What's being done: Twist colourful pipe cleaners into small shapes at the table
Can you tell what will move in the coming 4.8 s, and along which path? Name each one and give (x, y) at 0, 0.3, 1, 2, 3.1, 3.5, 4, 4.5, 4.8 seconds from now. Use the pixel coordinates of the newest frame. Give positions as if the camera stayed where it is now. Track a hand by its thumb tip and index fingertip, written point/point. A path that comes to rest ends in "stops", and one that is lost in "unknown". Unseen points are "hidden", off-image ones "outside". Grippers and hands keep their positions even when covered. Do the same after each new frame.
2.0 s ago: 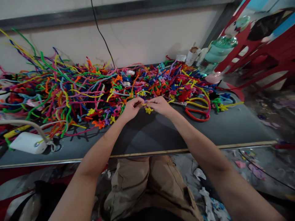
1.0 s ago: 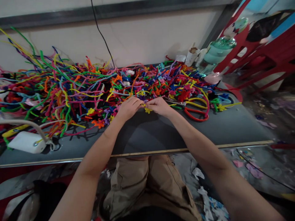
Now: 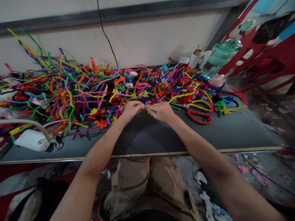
left hand: (144, 105)/(140, 110) (144, 104)/(143, 106) (142, 102)/(144, 101) (144, 105)/(145, 106) (139, 96)/(142, 101) (131, 92)/(135, 91) (139, 100)/(139, 106) (145, 103)/(145, 109) (147, 103)/(147, 109)
right hand: (148, 108)/(147, 111) (149, 105)/(147, 107) (153, 103)/(151, 106) (152, 102)/(149, 103) (151, 102)/(147, 100) (150, 106)/(145, 105) (154, 100)/(149, 100) (149, 104)/(145, 101) (151, 104)/(149, 104)

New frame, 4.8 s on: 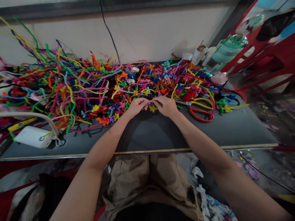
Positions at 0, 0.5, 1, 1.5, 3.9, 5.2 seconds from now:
left hand: (150, 100)/(149, 106) (152, 106)/(155, 102) (148, 104)/(151, 101) (146, 104)/(151, 98) unknown
right hand: (153, 101)/(151, 101) (153, 105)/(150, 104) (151, 104)/(148, 104) (152, 101)/(153, 106) (150, 104)/(152, 107) (151, 105)/(152, 110)

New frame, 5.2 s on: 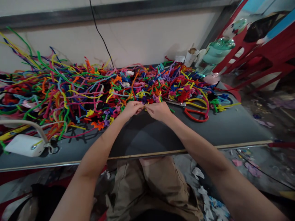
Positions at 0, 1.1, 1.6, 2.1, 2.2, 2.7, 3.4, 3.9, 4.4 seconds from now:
left hand: (143, 105)/(142, 112) (144, 110)/(146, 109) (142, 103)/(141, 107) (143, 101)/(144, 104) (143, 101)/(144, 101) (141, 101)/(141, 106) (147, 107)/(145, 109) (144, 101)/(143, 104) (145, 106)/(144, 105)
right hand: (146, 108)/(148, 113) (147, 111)/(146, 114) (144, 108)/(146, 114) (143, 104)/(145, 110) (144, 104)/(144, 109) (145, 104)/(143, 103) (148, 100)/(146, 101) (144, 104)/(140, 104) (146, 105)/(144, 106)

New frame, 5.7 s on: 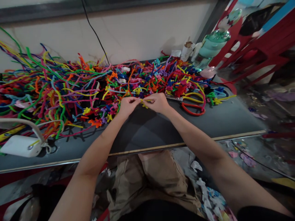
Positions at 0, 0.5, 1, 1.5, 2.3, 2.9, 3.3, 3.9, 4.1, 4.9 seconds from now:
left hand: (141, 99)/(140, 103) (138, 104)/(142, 102) (140, 102)/(139, 107) (140, 99)/(139, 102) (138, 98)/(139, 97) (136, 95)/(136, 98) (136, 95)/(136, 96) (145, 103)/(143, 103) (141, 99)/(139, 100) (142, 104)/(140, 107)
right hand: (143, 101)/(141, 103) (141, 104)/(141, 105) (142, 104)/(141, 105) (142, 101)/(142, 103) (141, 99)/(142, 101) (145, 97)/(142, 96) (146, 95)/(143, 96) (142, 97)/(141, 100) (141, 100)/(142, 107) (142, 107)/(143, 110)

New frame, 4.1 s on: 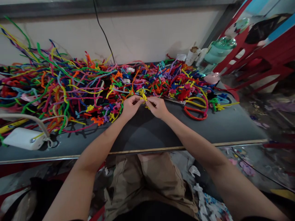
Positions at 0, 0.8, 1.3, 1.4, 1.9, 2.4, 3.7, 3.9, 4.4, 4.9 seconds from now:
yellow pipe cleaner: (145, 101) (146, 108) (147, 110) (147, 109) (147, 105) stops
left hand: (145, 100)/(143, 101) (145, 105)/(143, 108) (147, 111)/(146, 112) (147, 111)/(146, 112) (147, 102)/(145, 105) (147, 100)/(144, 104) (144, 102)/(142, 105) (143, 101)/(143, 105) (142, 105)/(143, 106) (144, 100)/(142, 103)
right hand: (145, 101)/(145, 108) (145, 108)/(146, 111) (145, 112)/(145, 114) (145, 111)/(146, 113) (147, 104)/(147, 108) (145, 100)/(146, 104) (145, 103)/(145, 105) (145, 102)/(146, 105) (143, 105)/(145, 107) (144, 101)/(145, 105)

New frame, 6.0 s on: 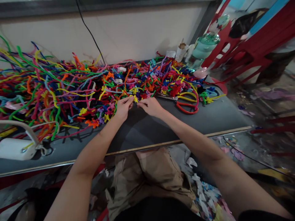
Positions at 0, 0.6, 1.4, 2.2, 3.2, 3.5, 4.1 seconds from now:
yellow pipe cleaner: (137, 101) (144, 104) stops
red and yellow handled scissors: (181, 101) (181, 101) (186, 93) (155, 110) (155, 108) (160, 103) (181, 99)
right hand: (138, 103)/(139, 109) (186, 106)/(180, 97) (179, 92)/(182, 99) (150, 118)/(157, 110) (159, 112)/(159, 109) (159, 106)/(162, 108) (176, 100)/(182, 97)

